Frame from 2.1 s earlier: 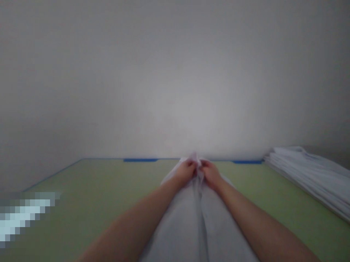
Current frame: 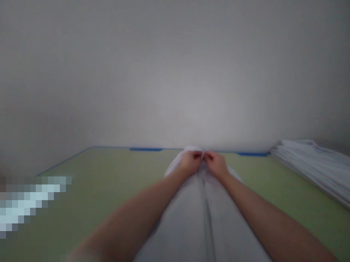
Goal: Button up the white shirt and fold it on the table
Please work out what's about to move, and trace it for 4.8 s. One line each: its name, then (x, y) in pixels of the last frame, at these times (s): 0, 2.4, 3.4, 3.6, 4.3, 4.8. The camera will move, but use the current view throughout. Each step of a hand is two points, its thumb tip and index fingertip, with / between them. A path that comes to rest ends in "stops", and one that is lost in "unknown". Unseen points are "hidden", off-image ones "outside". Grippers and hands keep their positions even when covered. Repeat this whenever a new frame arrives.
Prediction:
white button-up shirt: (201, 207) (198, 218) (203, 216) (203, 216) (204, 219) (205, 220)
left hand: (200, 158)/(206, 157) (193, 179)/(189, 177) (200, 170)/(197, 173) (203, 172)/(199, 175) (201, 169)/(198, 170) (203, 170)/(201, 173)
right hand: (205, 157)/(202, 157) (209, 164)/(206, 167) (210, 169)/(211, 171) (210, 168)/(210, 172) (209, 167)/(209, 169) (207, 162)/(209, 166)

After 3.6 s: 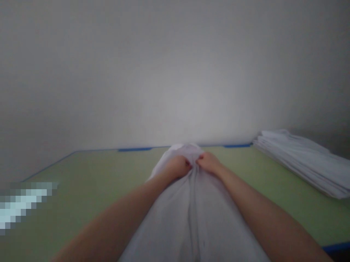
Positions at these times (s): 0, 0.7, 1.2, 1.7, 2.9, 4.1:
right hand: (198, 162)/(198, 165) (197, 161)/(198, 163) (195, 157)/(197, 160) (195, 164)/(196, 165) (194, 162)/(192, 163) (193, 163)/(190, 162)

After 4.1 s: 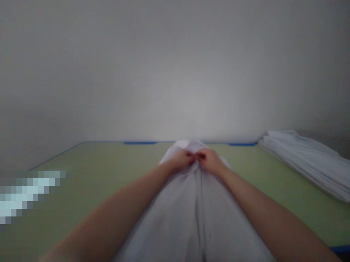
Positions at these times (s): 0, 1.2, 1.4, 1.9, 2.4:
right hand: (197, 158)/(194, 158) (200, 157)/(196, 156) (198, 158)/(196, 157) (197, 156)/(198, 155) (200, 156)/(200, 153)

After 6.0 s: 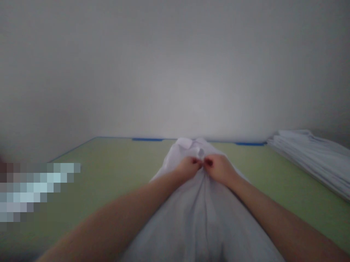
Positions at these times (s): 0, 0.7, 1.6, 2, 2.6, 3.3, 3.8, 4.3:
left hand: (201, 164)/(201, 170) (202, 163)/(203, 167) (202, 159)/(203, 163) (202, 160)/(204, 164) (202, 159)/(204, 164) (200, 160)/(200, 158) (201, 161)/(201, 161) (198, 158)/(196, 157)
right hand: (205, 165)/(206, 168) (207, 166)/(204, 166) (205, 163)/(203, 161) (205, 161)/(204, 163) (206, 163)/(204, 163) (206, 164)/(205, 165) (206, 162)/(207, 168) (206, 160)/(207, 163)

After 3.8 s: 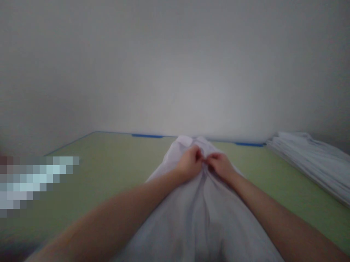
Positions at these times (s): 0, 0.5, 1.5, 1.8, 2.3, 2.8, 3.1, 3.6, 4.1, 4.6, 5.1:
white button-up shirt: (200, 200) (199, 199) (198, 199) (198, 200) (199, 199) (201, 208) (203, 208) (201, 213) (204, 212) (210, 216) (209, 222)
left hand: (201, 159)/(201, 159) (198, 156)/(196, 155) (199, 157)/(197, 154) (200, 157)/(196, 155) (203, 171)/(203, 170) (205, 175)/(207, 178) (202, 176)/(199, 185) (205, 196)/(198, 203) (203, 193)/(200, 198) (215, 190)/(211, 198) (215, 196)/(212, 205)
right hand: (206, 160)/(207, 166) (206, 158)/(207, 162) (204, 161)/(203, 162) (204, 164)/(202, 161) (206, 158)/(207, 157) (205, 159)/(206, 160) (208, 161)/(212, 164) (208, 177)/(215, 192) (217, 175)/(217, 183) (225, 200)/(229, 205) (221, 199)/(219, 204)

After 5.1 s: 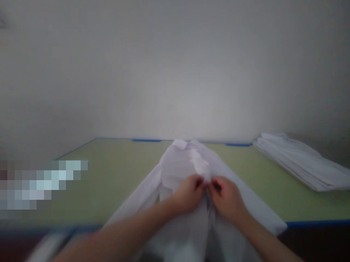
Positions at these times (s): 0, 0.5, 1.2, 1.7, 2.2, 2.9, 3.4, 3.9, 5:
white button-up shirt: (201, 204) (200, 203) (200, 203) (201, 204) (201, 205) (202, 207) (199, 200) (197, 202) (203, 216)
left hand: (206, 184)/(204, 191) (206, 188)/(203, 195) (204, 193)/(201, 199) (204, 188)/(203, 196) (204, 187)/(204, 194) (203, 189)/(204, 195) (202, 178)/(201, 184) (205, 176)/(205, 182) (196, 254)/(194, 241)
right hand: (210, 185)/(209, 190) (209, 194)/(205, 194) (210, 196)/(206, 195) (210, 194)/(208, 195) (208, 190)/(207, 191) (215, 190)/(214, 194) (204, 180)/(212, 184) (201, 188)/(204, 202) (218, 190)/(225, 200)

